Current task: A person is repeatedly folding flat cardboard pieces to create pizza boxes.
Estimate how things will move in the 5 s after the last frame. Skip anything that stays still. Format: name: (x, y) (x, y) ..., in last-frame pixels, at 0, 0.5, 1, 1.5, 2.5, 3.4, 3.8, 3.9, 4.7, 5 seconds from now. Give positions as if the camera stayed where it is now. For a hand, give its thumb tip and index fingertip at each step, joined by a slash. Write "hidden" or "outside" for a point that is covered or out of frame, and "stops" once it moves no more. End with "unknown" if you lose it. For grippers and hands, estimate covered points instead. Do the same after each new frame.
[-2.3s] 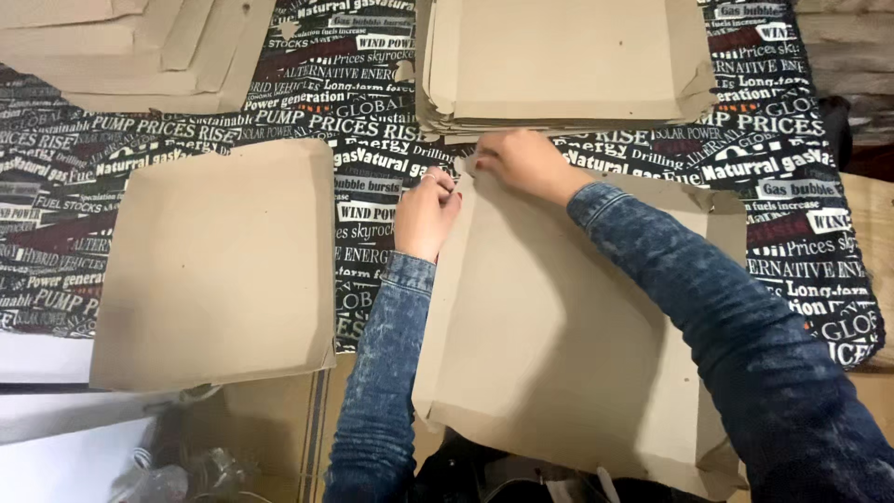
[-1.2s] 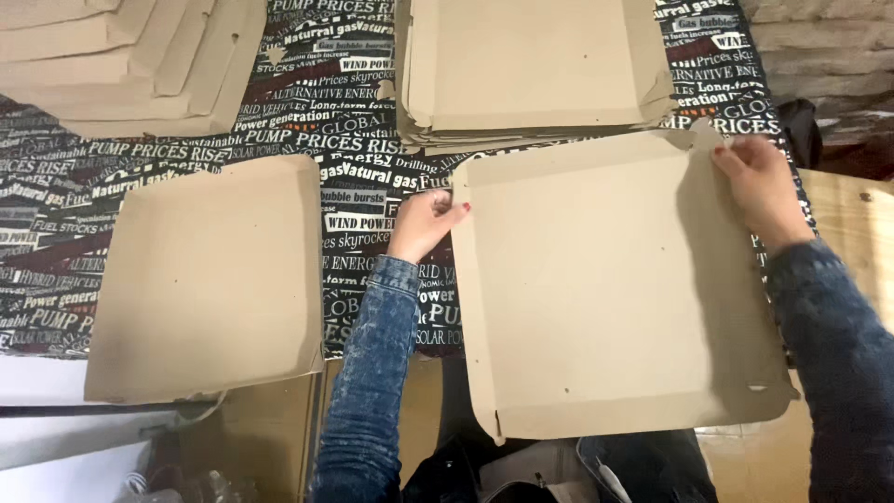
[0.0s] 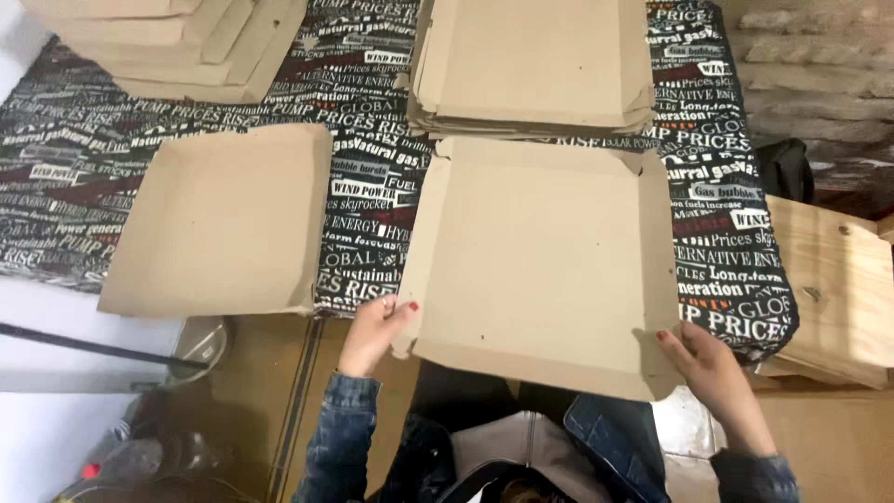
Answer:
brown cardboard pizza box base: (542, 263) (566, 282) (584, 145) (534, 48) (528, 60) (532, 51) stops
brown cardboard pizza box lid: (223, 221) (223, 221) (223, 221) (223, 221) (223, 221) (327, 232) (455, 235) (470, 236) (489, 254) (490, 255)
left hand: (414, 304)/(388, 322) (434, 338)/(399, 305) (441, 226)/(408, 190) (426, 88)/(414, 76) (493, 120)/(477, 85) (428, 276)/(428, 277) (552, 274)/(534, 249) (547, 247)/(535, 222) (552, 172)/(557, 163) (552, 169)/(556, 169)
right hand: (662, 335)/(680, 360) (711, 349)/(696, 354) (765, 206)/(751, 237) (640, 83)/(657, 57) (545, 110)/(567, 74) (458, 226)/(465, 194) (553, 198)/(561, 156) (565, 193)/(572, 153) (575, 156)/(572, 147) (591, 146)/(587, 145)

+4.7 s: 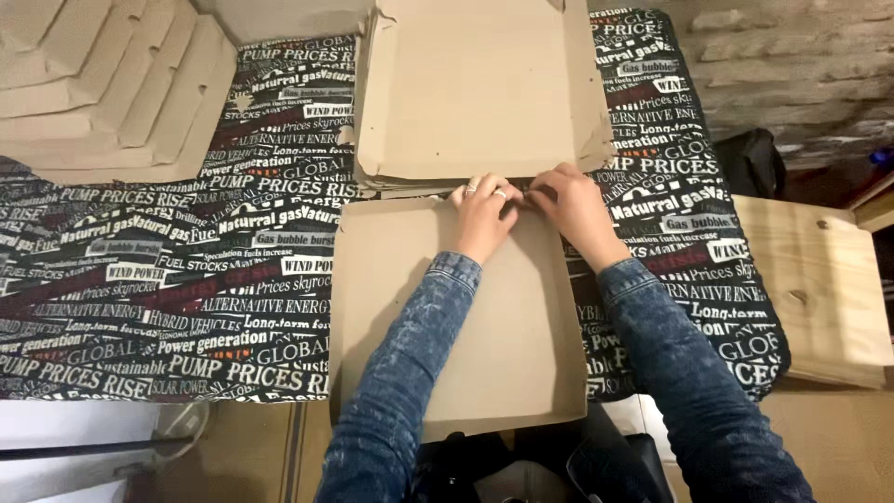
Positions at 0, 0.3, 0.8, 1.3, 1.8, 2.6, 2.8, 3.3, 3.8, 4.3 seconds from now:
brown cardboard pizza box lid: (458, 310) (460, 311) (460, 302) (478, 325) (482, 330) (491, 345) (491, 343) (501, 311) (498, 324) (497, 323)
left hand: (515, 209)/(518, 200) (514, 205)/(518, 206) (487, 199)/(498, 185) (369, 240)/(369, 228) (368, 245)/(372, 238) (375, 248)/(361, 234) (359, 229)/(357, 212) (372, 242)/(357, 223) (371, 249)/(368, 243) (373, 253)/(372, 249)
right hand: (536, 195)/(531, 186) (551, 183)/(546, 181) (560, 196)/(566, 182) (484, 207)/(472, 190) (366, 223)/(361, 227) (386, 210)/(385, 211) (423, 171)/(427, 168) (590, 175)/(600, 173) (373, 229)/(367, 227) (362, 233)/(358, 231)

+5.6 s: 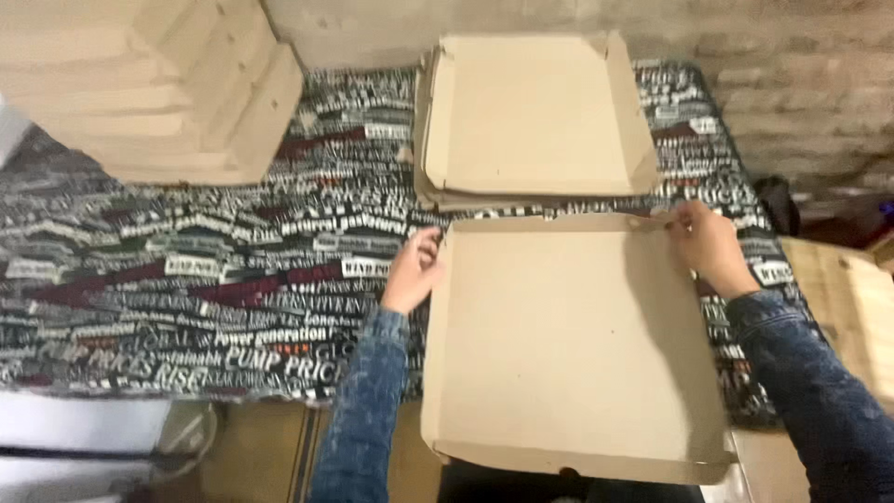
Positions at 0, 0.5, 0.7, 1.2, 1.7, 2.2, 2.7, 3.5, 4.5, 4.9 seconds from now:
brown cardboard pizza box lid: (573, 342) (553, 355) (561, 358) (558, 354) (561, 357) (559, 358) (550, 346) (558, 346) (539, 134) (539, 121)
left hand: (440, 265)/(438, 230) (437, 258)/(441, 249) (437, 257)/(442, 253) (435, 256)/(440, 255) (443, 258)/(445, 254) (449, 268)/(453, 239) (463, 275)/(456, 236) (437, 446)/(424, 431) (440, 199)/(407, 172) (447, 179)/(436, 160)
right hand: (679, 225)/(676, 220) (451, 232)/(445, 236) (448, 232)/(443, 236) (442, 239)/(439, 238) (440, 243)/(446, 238) (461, 250)/(458, 234) (563, 284)/(559, 252) (698, 455)/(669, 431) (660, 170)/(692, 142) (638, 169)/(642, 156)

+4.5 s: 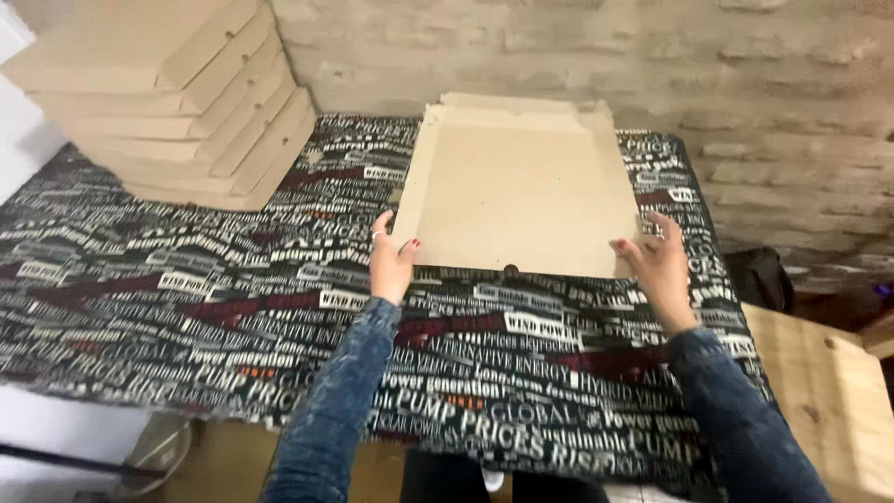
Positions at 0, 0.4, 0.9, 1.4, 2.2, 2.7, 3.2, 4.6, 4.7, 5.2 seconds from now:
brown cardboard pizza box lid: (517, 189) (524, 177) stops
brown cardboard pizza box lid: (126, 39) (126, 39) (126, 39) (116, 30) (102, 18) (96, 41) (104, 55) (79, 340) (81, 334) (97, 335)
closed brown cardboard pizza box: (154, 103) (154, 103) (154, 103) (154, 103) (154, 103) (140, 91) (138, 100) (140, 401) (136, 395) (134, 420)
left hand: (417, 240)/(390, 213) (431, 222)/(422, 203) (460, 243)/(453, 214) (405, 218)/(398, 196) (190, 97)/(157, 40) (218, 132)/(163, 53) (167, 112)/(162, 68) (169, 413)/(175, 371) (175, 416)/(177, 366) (209, 383)/(178, 363)
right hand: (618, 234)/(651, 211) (610, 229)/(615, 218) (553, 247)/(578, 209) (520, 310)/(527, 263) (470, 391)/(469, 327) (480, 379)/(474, 326) (480, 379)/(474, 326) (479, 369)/(476, 327) stops

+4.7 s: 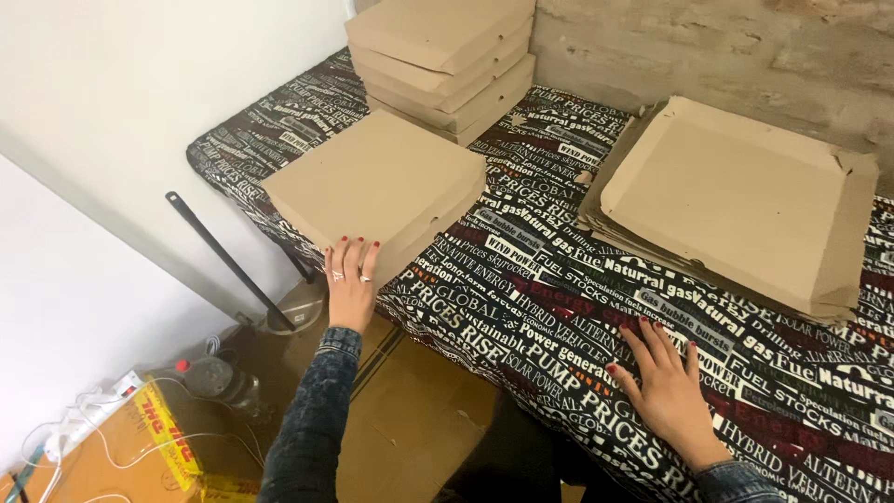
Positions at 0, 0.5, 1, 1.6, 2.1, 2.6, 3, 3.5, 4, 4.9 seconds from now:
brown cardboard pizza box lid: (374, 179) (378, 180) (383, 179) (387, 177) (524, 227) (711, 423) (724, 434) (722, 422) (732, 404) (779, 388)
closed brown cardboard pizza box: (401, 235) (421, 244) (475, 237) stops
left hand: (354, 281)/(375, 243) (386, 267)/(375, 241) (389, 278)/(375, 248) (386, 261)/(372, 244) (499, 365)/(515, 364) (551, 387)/(545, 372) (582, 400)/(570, 364) (578, 383)/(574, 354) (612, 347)/(607, 317) (648, 348)/(641, 285)
right hand: (613, 368)/(622, 330) (614, 367)/(625, 330) (613, 366)/(625, 332) (615, 362)/(626, 330) (604, 363)/(623, 303) outside outside outside/(883, 492) outside/(881, 485) outside

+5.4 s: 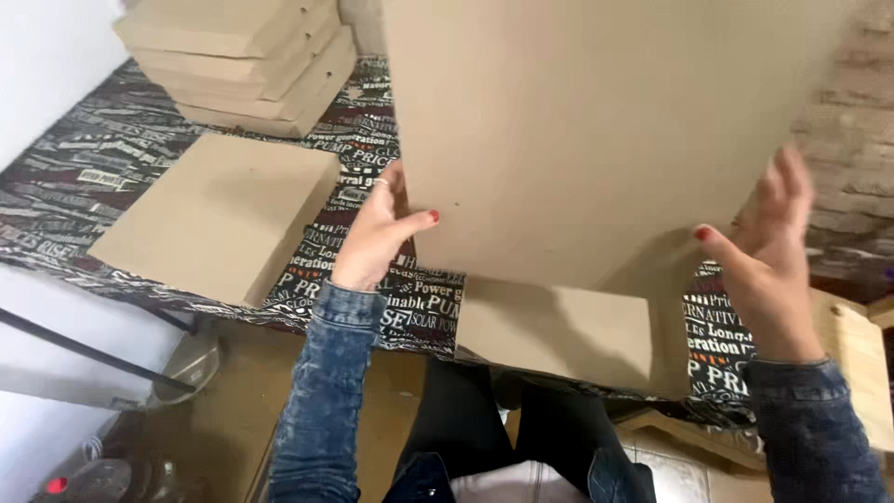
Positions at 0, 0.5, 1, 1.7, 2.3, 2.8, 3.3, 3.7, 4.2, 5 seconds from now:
brown cardboard pizza box lid: (587, 119) (469, 278) (243, 231) (247, 210) stops
brown cardboard pizza box base: (566, 333) (566, 333) (566, 333) (575, 290) (539, 277) (526, 284) (526, 283) (525, 288) (530, 290) (526, 269)
left hand: (440, 215)/(409, 156) (362, 338)/(370, 311) (234, 279)/(225, 279) (213, 273)/(172, 257) (572, 214)/(579, 195) (594, 210)/(595, 210) (593, 216)/(598, 211) (587, 213)/(598, 208) (498, 192)/(489, 173) (436, 274)/(440, 250)
right hand: (702, 232)/(774, 156) (556, 320)/(557, 307) (640, 327)/(655, 288) (682, 363)/(688, 327) (636, 270)/(641, 246) (626, 211)/(615, 200) (623, 202)/(618, 203) (621, 207)/(620, 208) (624, 226)/(635, 225) (634, 329)/(636, 301)

